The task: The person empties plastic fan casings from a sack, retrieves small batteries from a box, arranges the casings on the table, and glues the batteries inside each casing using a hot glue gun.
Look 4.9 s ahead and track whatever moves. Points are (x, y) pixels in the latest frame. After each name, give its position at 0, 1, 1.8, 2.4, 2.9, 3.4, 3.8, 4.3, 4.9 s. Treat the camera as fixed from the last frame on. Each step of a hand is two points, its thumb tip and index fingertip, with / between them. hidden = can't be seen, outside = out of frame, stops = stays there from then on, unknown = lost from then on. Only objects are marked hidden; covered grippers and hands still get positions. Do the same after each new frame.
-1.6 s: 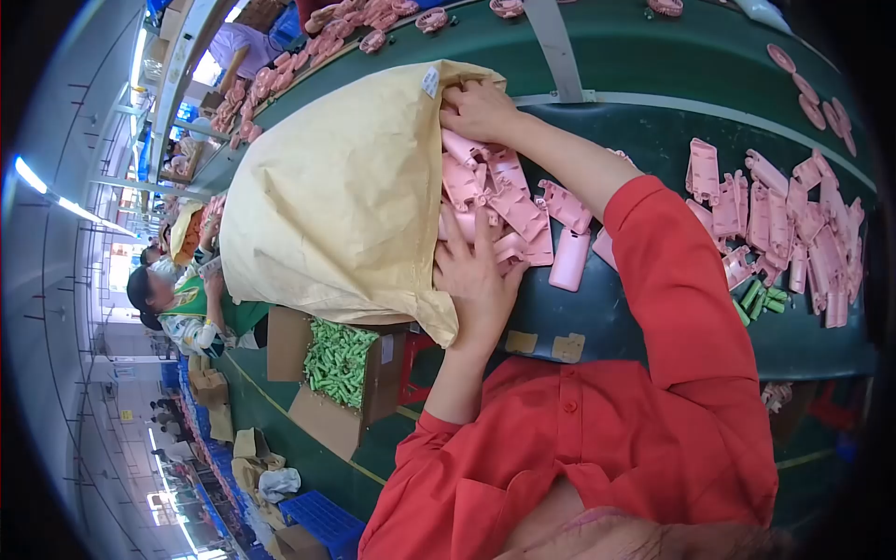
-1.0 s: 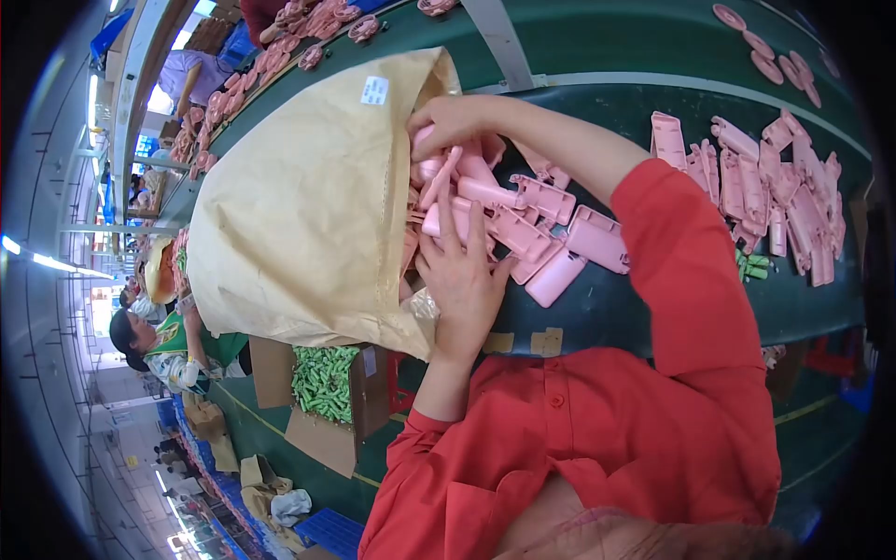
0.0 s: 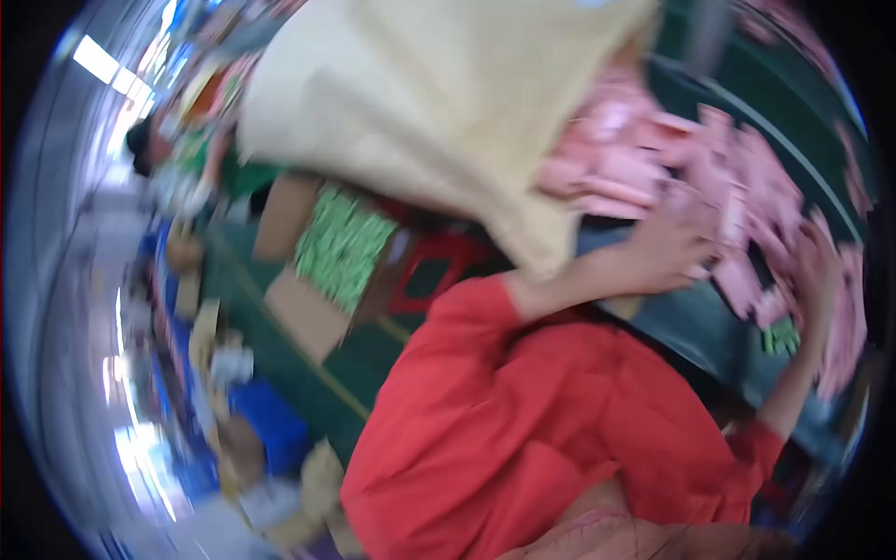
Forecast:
handful of green batteries: hidden hidden hidden hidden (337, 252) (256, 247) (189, 151) (786, 109) (848, 273)
left hand: (690, 289)/(717, 251) (390, 246)/(371, 215) (382, 244)/(378, 227) (385, 242)/(379, 232) (341, 241)/(332, 237) (251, 245)/(242, 243) (169, 151)/(169, 144) (844, 174)/(847, 151) unknown
right hand: (803, 241)/(807, 227) (685, 259)/(680, 246) (699, 323)/(701, 312) (734, 357)/(743, 352) (764, 349)/(769, 336) (762, 329)/(766, 316) (767, 360)/(771, 349) (785, 394)/(789, 392) (785, 396)/(789, 395)

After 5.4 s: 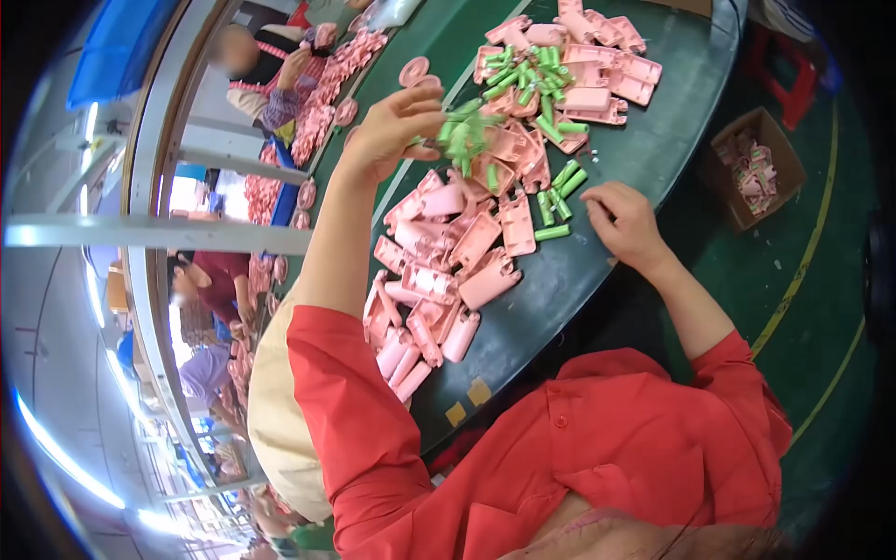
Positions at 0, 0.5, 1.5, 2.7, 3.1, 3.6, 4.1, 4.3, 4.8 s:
handful of green batteries: hidden hidden hidden hidden hidden hidden (446, 537) (424, 549) outside
left hand: (444, 115)/(440, 95) (209, 461)/(204, 451) (462, 513)/(443, 509) (468, 513)/(451, 507) (470, 518)/(458, 509) (465, 510)/(460, 512) (440, 532)/(432, 530) (417, 544)/(410, 540) (337, 559)/(331, 557)
right hand: (593, 204)/(591, 199) (606, 180)/(604, 165) (604, 155)/(606, 135) (610, 155)/(611, 138) (614, 156)/(614, 142) (583, 199)/(580, 189) (590, 173)/(591, 155) (593, 167)/(593, 150) (594, 175)/(592, 158)

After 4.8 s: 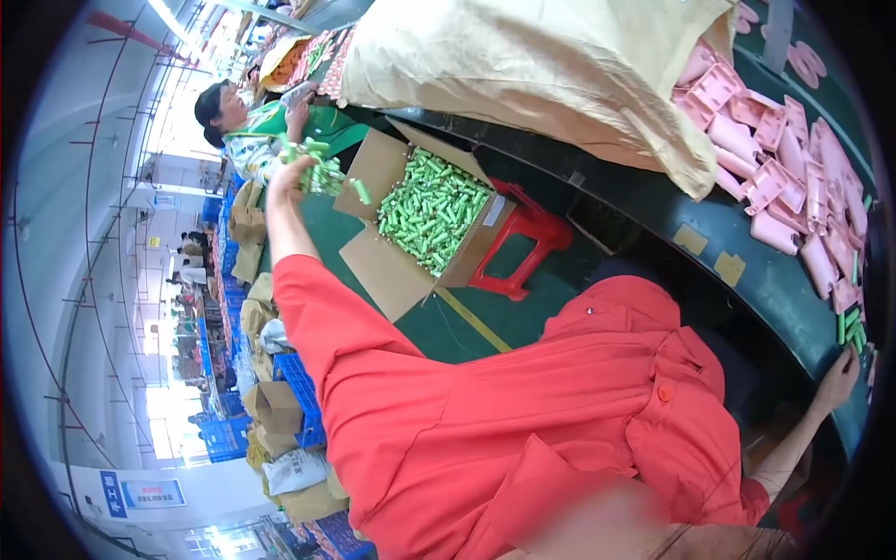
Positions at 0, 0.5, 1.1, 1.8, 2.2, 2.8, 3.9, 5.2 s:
handful of green batteries: (316, 167) outside (783, 101) (801, 160) stops
left hand: (312, 158)/(308, 149) outside (813, 121)/(816, 107) unknown
right hand: (849, 350)/(854, 345) (848, 354)/(850, 347) (853, 361)/(855, 356) (852, 363)/(855, 357) (851, 362)/(853, 357) (733, 368)/(732, 364) (856, 335)/(853, 338) (834, 341)/(833, 332)

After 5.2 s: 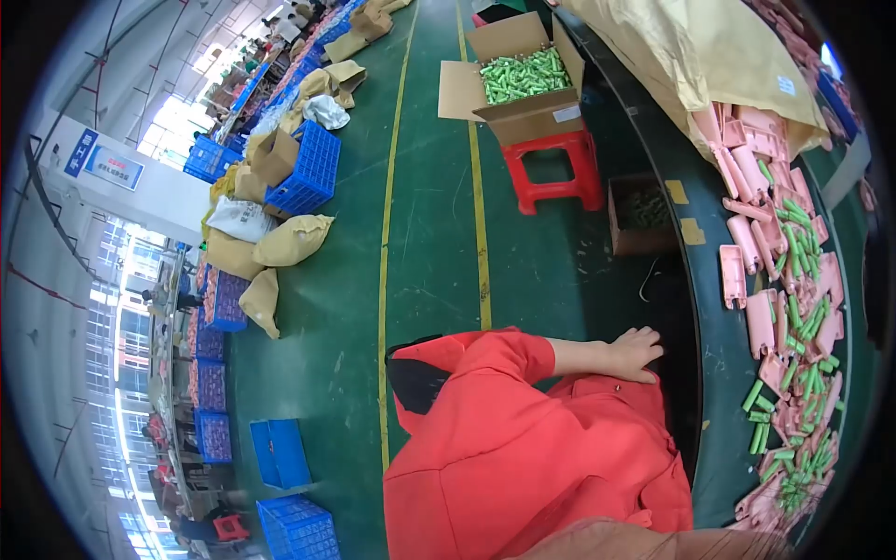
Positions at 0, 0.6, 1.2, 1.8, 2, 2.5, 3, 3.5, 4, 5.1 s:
left hand: (647, 380)/(660, 359) (681, 372)/(684, 365) (687, 364)/(690, 356) (690, 377)/(694, 370) (669, 402)/(664, 392) (683, 402)/(684, 400) (670, 402)/(679, 400) (728, 491)/(726, 489) (776, 523)/(794, 507) unknown
right hand: (733, 421)/(736, 420) (714, 432)/(716, 429) (706, 429)/(707, 427) (702, 429)/(702, 428) (701, 431)/(700, 430) (695, 445)/(689, 449) (652, 493)/(641, 496) (675, 559)/(687, 548) (749, 529)/(777, 526) outside

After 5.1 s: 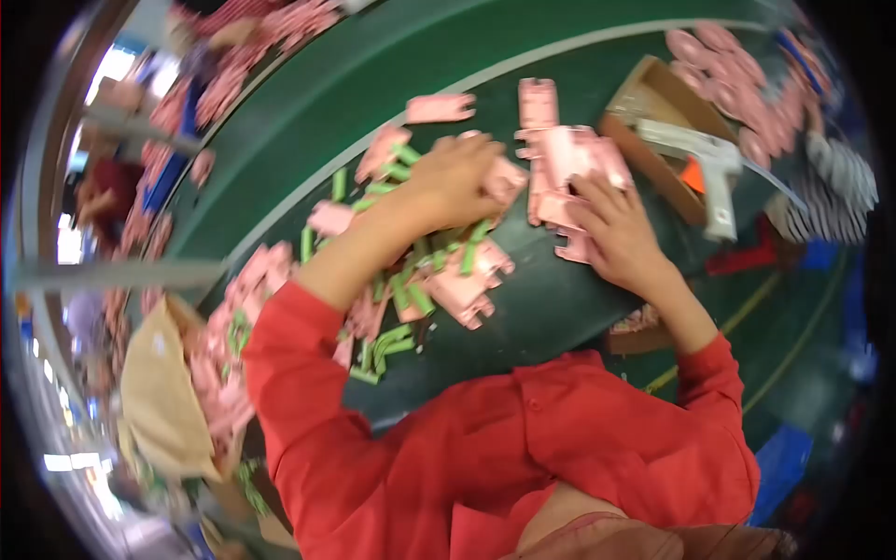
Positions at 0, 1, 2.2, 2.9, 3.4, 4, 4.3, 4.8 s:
pink fan casing: (501, 179) (508, 95) (500, 98) stops
pink fan casing: hidden hidden (562, 145) (581, 182) (566, 142) stops
pink fan casing: (564, 157) (561, 156) (609, 173) (627, 208) (648, 211) (573, 169) stops
pink fan casing: hidden hidden (594, 196) (594, 196) (615, 203) (585, 184) (595, 174) (601, 201)
pink fan casing: hidden (598, 240) (598, 240) (598, 240) (598, 240) (598, 240) (598, 240) (615, 257)
left hand: (502, 198)/(499, 149) (509, 106)/(498, 94) (547, 136)/(543, 133) (555, 179)/(563, 179) (589, 190)/(590, 183) (579, 184)/(577, 178) (611, 213)/(597, 200) (599, 264)/(605, 244)
right hand: (595, 233)/(579, 209) (573, 189)/(582, 156) (631, 176)/(623, 151) (643, 213)/(641, 203) (661, 218)/(656, 192) (636, 215)/(633, 195) (625, 265)/(626, 252) (629, 281)/(634, 275)

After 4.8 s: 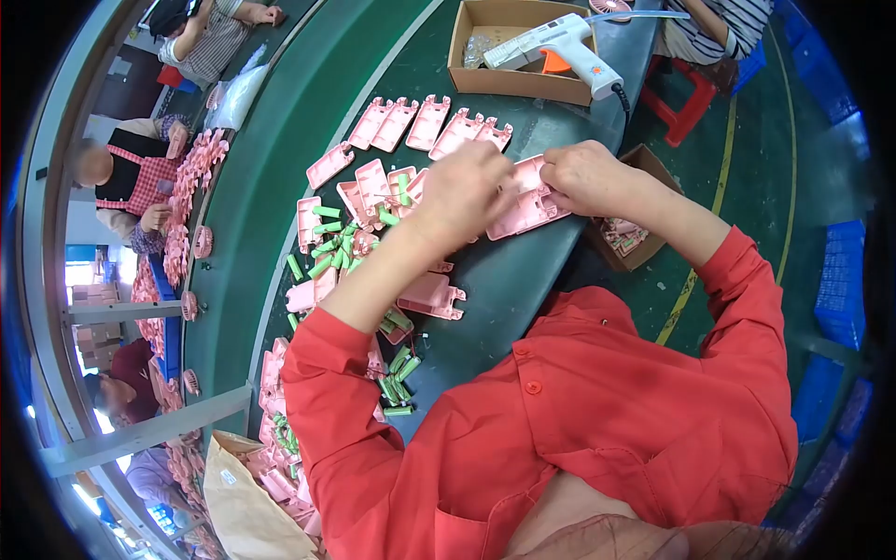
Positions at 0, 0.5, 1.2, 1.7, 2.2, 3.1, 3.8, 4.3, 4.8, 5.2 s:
pink fan casing: (526, 176) (554, 191) (496, 154) stops
pink fan casing: (524, 211) (570, 167) (549, 160) (528, 157) stops
pink fan casing: (523, 204) (506, 208) (535, 246) (551, 240) (582, 201) (568, 163) (574, 145) (583, 154) (565, 144) (552, 150)
pink fan casing: (329, 165) (329, 165) (329, 165) (329, 165) (329, 165) (330, 137) (351, 112) (347, 124) (342, 139) (337, 154)
left hand: (512, 191)/(503, 171) (491, 224)/(489, 213) (507, 269)/(513, 256) (524, 261)/(531, 247) (540, 209)/(556, 193) (336, 130)/(330, 138) (351, 115)/(345, 114) (356, 143)/(338, 139) (378, 149)/(367, 131) (440, 193)/(441, 181)
right hand: (559, 189)/(560, 180) (589, 194)/(602, 185) (574, 181)/(573, 171) (566, 192)/(566, 176) (598, 199)/(586, 186) (571, 190)/(576, 170) (546, 205)/(541, 150) (529, 195)/(522, 146) (513, 185)/(510, 139) (558, 202)/(553, 181)

